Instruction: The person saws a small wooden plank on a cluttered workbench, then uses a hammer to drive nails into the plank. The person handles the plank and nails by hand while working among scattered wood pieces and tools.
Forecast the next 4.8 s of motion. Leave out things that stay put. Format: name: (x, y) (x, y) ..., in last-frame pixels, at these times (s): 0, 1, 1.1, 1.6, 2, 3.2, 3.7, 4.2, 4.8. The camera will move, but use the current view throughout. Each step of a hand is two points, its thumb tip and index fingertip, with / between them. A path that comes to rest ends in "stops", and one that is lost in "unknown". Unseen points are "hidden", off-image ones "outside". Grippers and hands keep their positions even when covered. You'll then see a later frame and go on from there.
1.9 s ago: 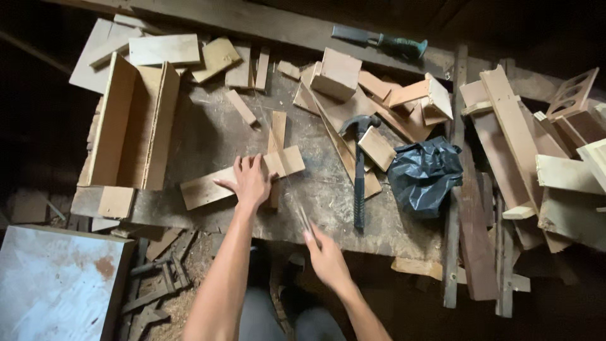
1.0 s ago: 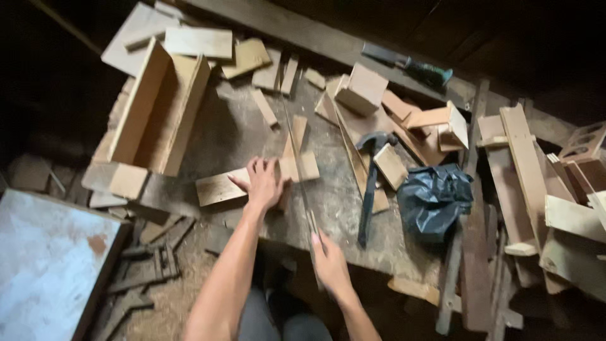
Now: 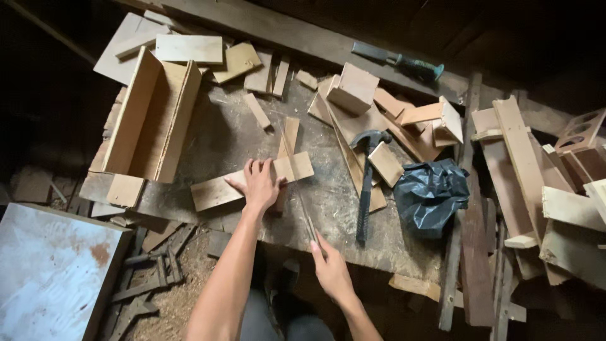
hand saw: (302, 201) (328, 202) (322, 199) (307, 181) (301, 181) (300, 203) (302, 193) (296, 183) (300, 192)
right hand: (312, 236)/(315, 222) (353, 242)/(338, 253) (350, 238)/(336, 253) (326, 220)/(325, 233) (318, 218)/(312, 226) (312, 231)/(312, 219) (309, 230)/(314, 220) (311, 233)/(314, 223) (311, 228)/(311, 216)

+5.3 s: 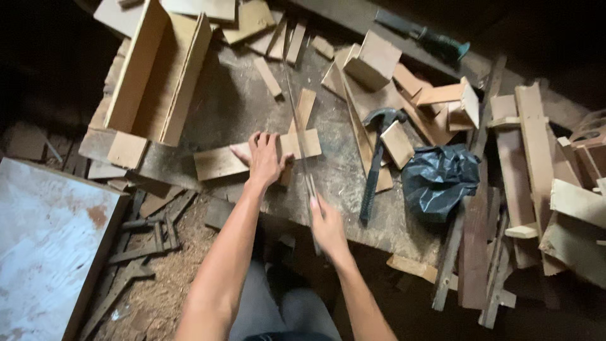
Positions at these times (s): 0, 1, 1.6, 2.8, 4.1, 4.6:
hand saw: (303, 152) (308, 173) (307, 175) (311, 172) (327, 158) (305, 151)
right hand: (313, 203)/(314, 193) (317, 217)/(321, 205) (319, 214)/(319, 204) (319, 205)/(321, 192) (342, 205)/(332, 205) (319, 201)/(314, 196)

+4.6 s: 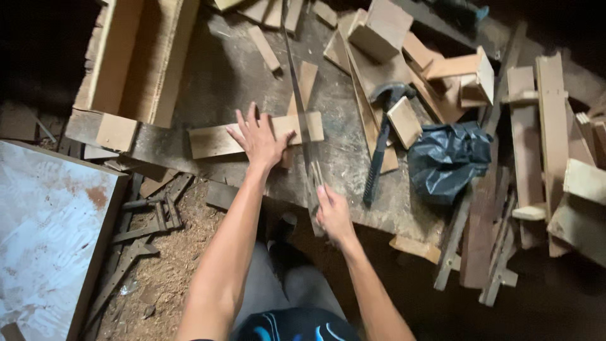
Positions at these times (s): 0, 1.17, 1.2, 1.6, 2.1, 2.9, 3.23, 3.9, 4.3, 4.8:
hand saw: (305, 133) (305, 153) (302, 143) (305, 140) (305, 145) (326, 140) (300, 136) (304, 162) (304, 140) (304, 148)
right hand: (319, 186)/(314, 181) (313, 193)/(316, 181) (313, 193)/(316, 181) (316, 196)/(317, 186) (315, 192)/(317, 179) (341, 193)/(331, 200) (313, 190)/(309, 181) (314, 206)/(314, 196) (313, 190)/(315, 178) (323, 200)/(318, 194)

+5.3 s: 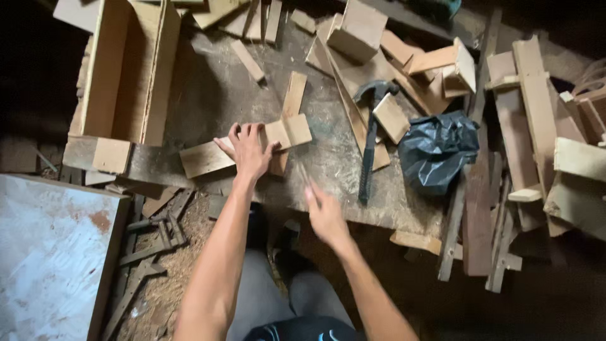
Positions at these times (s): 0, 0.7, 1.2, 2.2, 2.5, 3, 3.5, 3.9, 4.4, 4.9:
hand saw: (296, 156) (292, 134) (297, 161) (314, 93) (314, 90) (337, 85) (332, 73) (341, 76) stops
pale wooden plank: (246, 146) (250, 144) (247, 145) (248, 152) (253, 146) (242, 137) (243, 134) (250, 123) (267, 125) (276, 130)
narrow reddish wood strip: (289, 121) (289, 121) (289, 121) (289, 121) (289, 121) (289, 121) (289, 121) (299, 124) (303, 162) (307, 185)
left hand: (276, 146)/(261, 129) (278, 145)/(263, 128) (273, 144)/(259, 125) (271, 166)/(253, 131) (263, 156)/(251, 126) (258, 140)/(233, 115) (261, 135)/(234, 111) (269, 127)/(248, 96) (282, 134)/(292, 101) (281, 145)/(295, 115)
right hand: (309, 191)/(310, 178) (307, 189)/(308, 177) (313, 203)/(314, 190) (322, 171)/(336, 149) (316, 164)/(338, 144) (332, 148)/(350, 126) (326, 155)/(343, 136) (290, 143)/(319, 108) (315, 186)/(321, 161) (327, 139)/(339, 123)

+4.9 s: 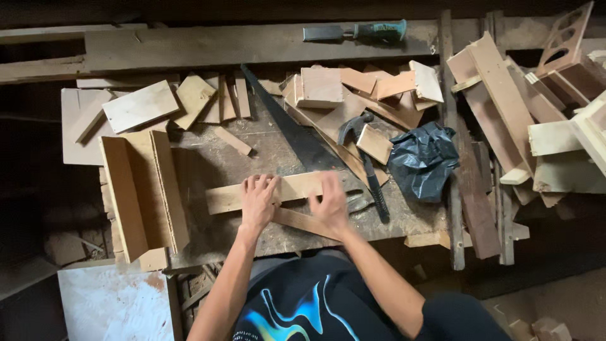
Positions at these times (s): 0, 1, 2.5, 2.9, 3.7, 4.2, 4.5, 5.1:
hand saw: (308, 147) (308, 147) (357, 121) (368, 96) (363, 101) stops
pale wooden plank: (267, 191) (255, 187) (253, 218) (253, 218) (253, 218) (254, 210) (273, 180) (273, 181)
black claw hammer: (367, 165) (343, 170) (280, 182) (275, 194) (298, 178) (317, 174) (332, 169) (308, 176)
left hand: (276, 203)/(278, 177) (295, 193)/(276, 172) (289, 182)/(295, 196) (284, 191)/(289, 207) (301, 190)/(294, 175) (260, 228)/(260, 196) (284, 199)/(277, 166) (297, 172)/(303, 168)
right hand: (312, 192)/(319, 176) (338, 182)/(345, 183) (361, 190)/(371, 173) (369, 151)/(379, 131) (306, 193)/(305, 184) (319, 186)/(326, 193) (332, 180)/(334, 188) (318, 177)/(310, 184)

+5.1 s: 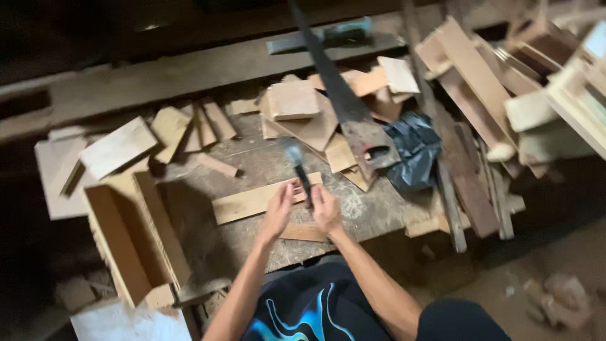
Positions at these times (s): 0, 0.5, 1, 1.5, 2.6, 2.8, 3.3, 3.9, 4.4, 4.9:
black claw hammer: (304, 186) (312, 203) (336, 200) (349, 207) (399, 203) (404, 209) (377, 209) (272, 225) (263, 230) (249, 239)
black plastic bag: (413, 152) (413, 144) (405, 171) (393, 167) (408, 163) stops
bunch of small nails: hidden hidden hidden hidden (411, 172) (412, 179) (398, 176) (290, 178) (279, 179) (280, 168)
left hand: (292, 185)/(297, 178) (318, 195)/(322, 198) (343, 191)/(346, 199) (354, 196)/(357, 202) (408, 203)/(408, 205) (412, 205)/(413, 209) (384, 207)/(385, 215) (277, 215)/(281, 222) (269, 221)/(272, 229) (253, 226)/(258, 232)
right hand: (313, 187)/(307, 194) (405, 166)/(424, 166) (383, 204)/(386, 198) (403, 171)/(403, 167) (409, 173)/(412, 166) (412, 180)/(413, 172) (405, 180)/(403, 173) (297, 177)/(298, 171) (290, 198)/(284, 179) (289, 205)/(284, 201)

